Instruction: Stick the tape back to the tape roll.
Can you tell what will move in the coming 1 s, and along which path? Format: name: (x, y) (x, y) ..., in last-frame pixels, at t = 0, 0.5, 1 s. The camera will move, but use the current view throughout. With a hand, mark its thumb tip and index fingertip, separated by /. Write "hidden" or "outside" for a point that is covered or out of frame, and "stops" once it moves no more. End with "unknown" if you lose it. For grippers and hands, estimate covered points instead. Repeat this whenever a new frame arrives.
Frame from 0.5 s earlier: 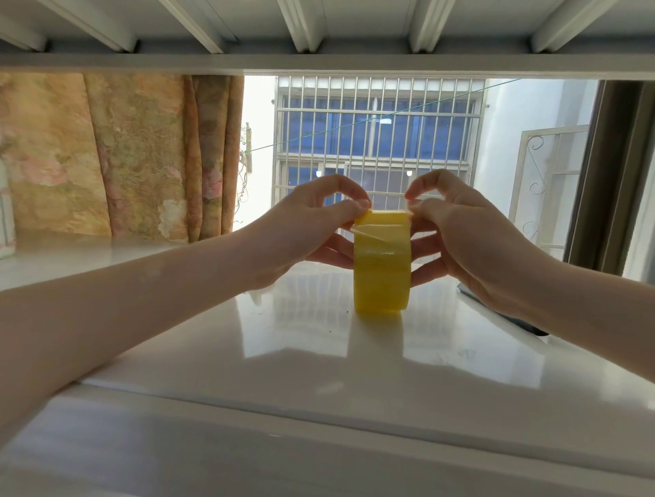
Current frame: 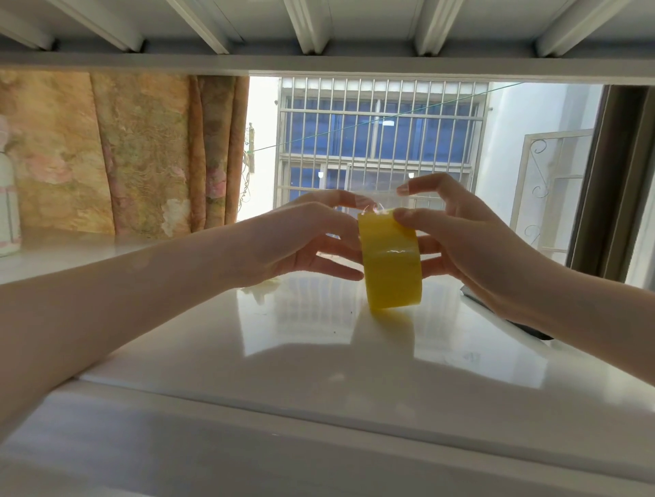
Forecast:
yellow tape roll: (391, 260) (398, 258) (403, 249)
left hand: (368, 244)/(388, 216) (390, 224)/(383, 206) (369, 214)/(368, 214)
right hand: (396, 198)/(399, 180) (392, 205)/(407, 182) (382, 258)/(391, 181)

